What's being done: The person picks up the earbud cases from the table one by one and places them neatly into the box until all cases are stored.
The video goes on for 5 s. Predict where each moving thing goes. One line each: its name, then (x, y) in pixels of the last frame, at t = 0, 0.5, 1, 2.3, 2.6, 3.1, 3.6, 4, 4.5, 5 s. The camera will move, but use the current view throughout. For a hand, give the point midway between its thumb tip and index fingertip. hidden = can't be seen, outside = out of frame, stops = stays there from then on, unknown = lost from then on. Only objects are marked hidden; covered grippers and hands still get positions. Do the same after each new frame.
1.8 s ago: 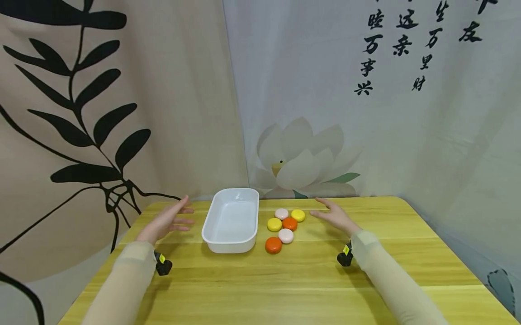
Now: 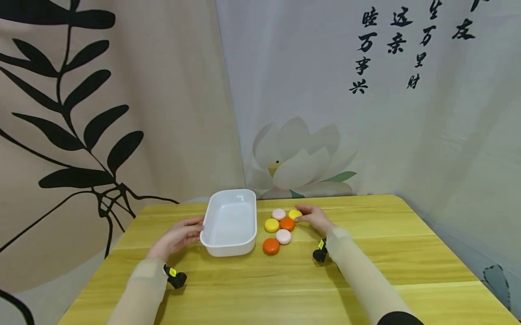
yellow round earbud case: (296, 215) (296, 216) (295, 215) (297, 212) (304, 207) (301, 198) (296, 194) (293, 190) (291, 187) (287, 185)
right hand: (290, 212) (291, 212) (290, 212) (291, 211) (297, 206) (295, 197) (290, 193) (287, 190) (285, 187) (280, 185)

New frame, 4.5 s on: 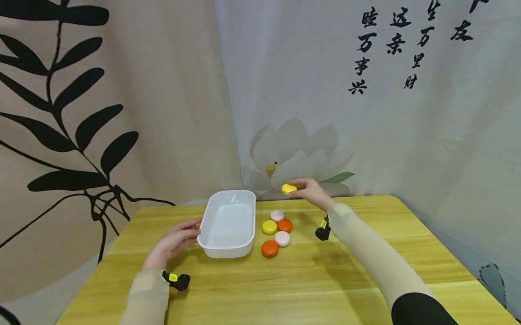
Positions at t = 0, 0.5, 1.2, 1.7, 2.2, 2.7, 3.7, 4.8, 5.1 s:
yellow round earbud case: (289, 189) (285, 187) (278, 181) (273, 180) (267, 181) (261, 182) (255, 182) (246, 182) (243, 184)
right hand: (283, 188) (279, 187) (272, 182) (266, 180) (261, 181) (255, 183) (249, 182) (239, 182) (236, 184)

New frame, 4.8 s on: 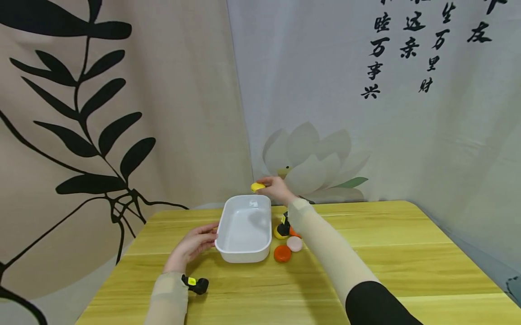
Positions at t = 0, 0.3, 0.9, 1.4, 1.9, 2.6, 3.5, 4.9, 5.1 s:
yellow round earbud case: (258, 187) (255, 189) (249, 193) (245, 196) (242, 199) (241, 203) (241, 212) (238, 218) (238, 218)
right hand: (251, 187) (248, 188) (243, 194) (239, 196) (236, 199) (235, 203) (236, 212) (232, 200) (239, 193)

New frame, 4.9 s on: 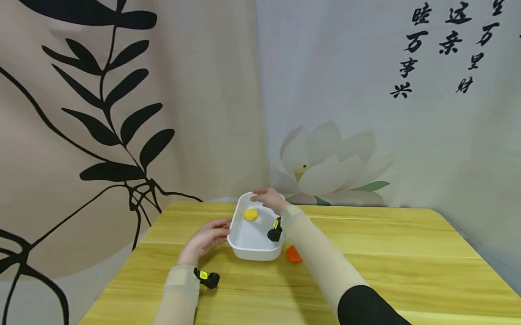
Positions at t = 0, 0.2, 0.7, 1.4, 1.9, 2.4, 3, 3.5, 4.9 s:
orange round earbud case: (311, 232) (311, 232) (311, 232) (311, 232) (311, 232) (311, 231) (311, 233) (311, 231) (314, 219)
right hand: (247, 196) (254, 189) (287, 198) (306, 223) (305, 227) (305, 229) (302, 232) (303, 231) (306, 219)

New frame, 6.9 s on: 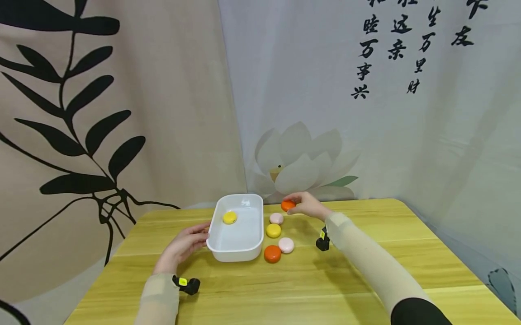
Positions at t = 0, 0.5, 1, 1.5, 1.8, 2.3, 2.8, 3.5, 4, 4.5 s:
orange round earbud case: (288, 206) (290, 199) (287, 192) (286, 190) (284, 187) (280, 185) (274, 185) (260, 187) (256, 185) (250, 189)
right hand: (281, 206) (282, 199) (279, 193) (278, 191) (276, 188) (272, 186) (266, 186) (252, 187) (249, 186) (242, 189)

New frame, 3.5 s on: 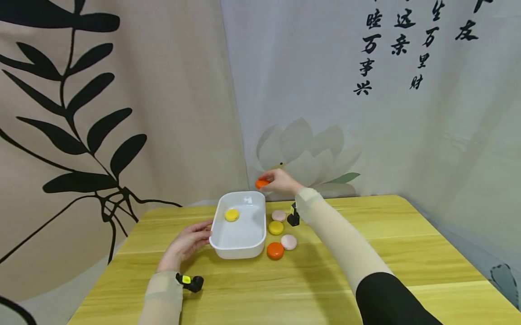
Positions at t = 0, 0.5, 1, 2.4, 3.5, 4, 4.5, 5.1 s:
orange round earbud case: (262, 184) (258, 182) (252, 187) (244, 191) (243, 198) (241, 201) (241, 203) (242, 210)
right hand: (254, 185) (251, 183) (245, 187) (238, 191) (236, 199) (234, 201) stops

